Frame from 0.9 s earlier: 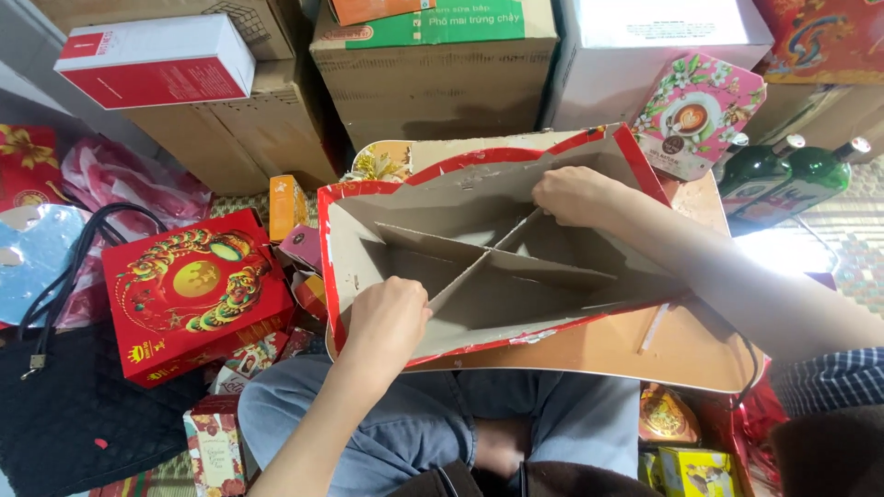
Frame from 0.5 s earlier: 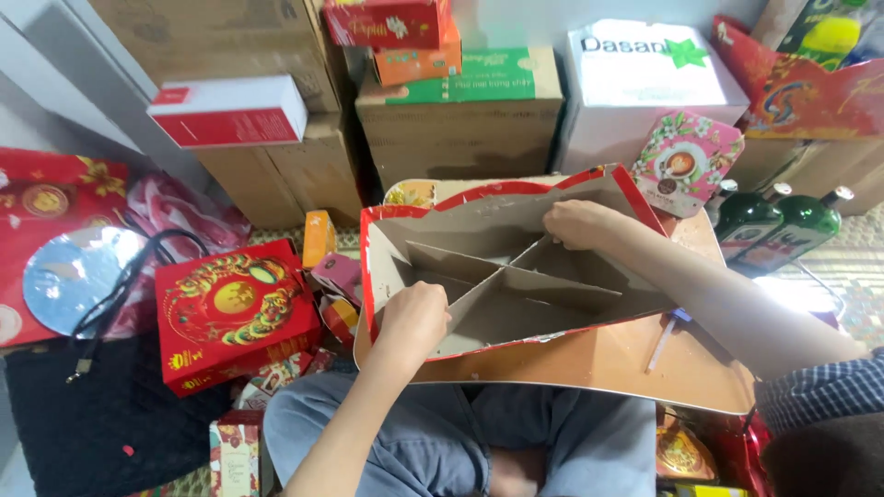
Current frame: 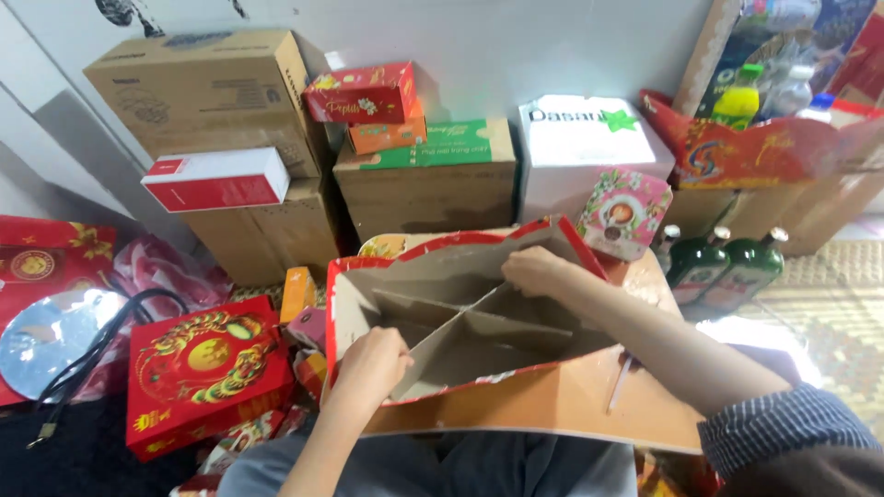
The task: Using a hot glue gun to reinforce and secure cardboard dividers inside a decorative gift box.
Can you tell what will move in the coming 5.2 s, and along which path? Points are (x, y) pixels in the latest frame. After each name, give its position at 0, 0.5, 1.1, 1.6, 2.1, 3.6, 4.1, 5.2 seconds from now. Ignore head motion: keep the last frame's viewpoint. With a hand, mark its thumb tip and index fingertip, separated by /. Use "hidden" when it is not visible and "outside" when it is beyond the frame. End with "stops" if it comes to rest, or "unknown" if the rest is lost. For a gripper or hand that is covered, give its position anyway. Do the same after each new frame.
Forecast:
red decorative gift box: (467, 315) (467, 315) (467, 315) (467, 315) (454, 319) (439, 305) (444, 310) (464, 313)
X-shaped cardboard divider: (463, 315) (461, 323) (464, 328) (464, 320) (450, 333) (460, 323) stops
left hand: (401, 359)/(401, 372) (401, 371)/(399, 377) (401, 376)/(398, 382) (405, 372)/(403, 381) (363, 329)/(354, 362) (334, 372)/(322, 317) (336, 375)/(328, 322) (432, 315)/(438, 301)
right hand: (523, 290)/(521, 282) (526, 291)/(519, 287) (521, 293)/(519, 290) (521, 293)/(524, 287) (446, 334)/(432, 305) (410, 380)/(406, 372) (405, 380)/(409, 374) (470, 308)/(472, 303)

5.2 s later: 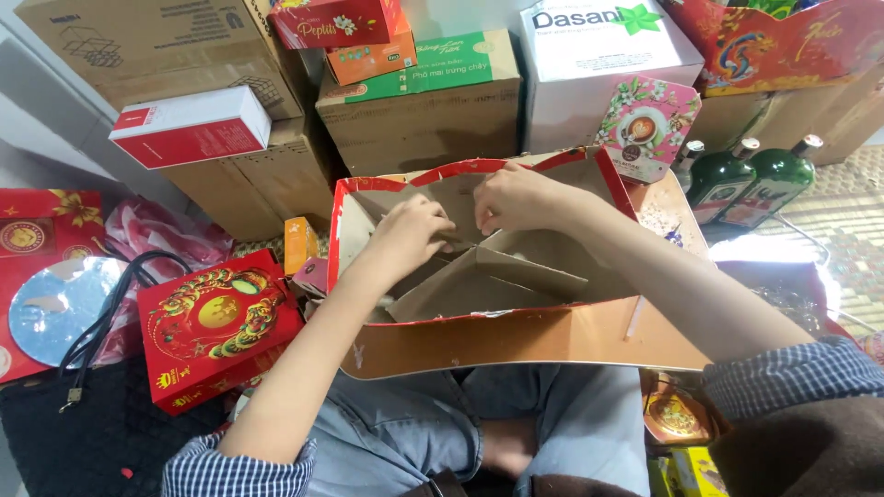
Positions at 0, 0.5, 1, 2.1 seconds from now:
right hand: (485, 236)/(487, 231) (484, 244)/(490, 242) (482, 231)/(484, 226) (507, 238)/(501, 227)

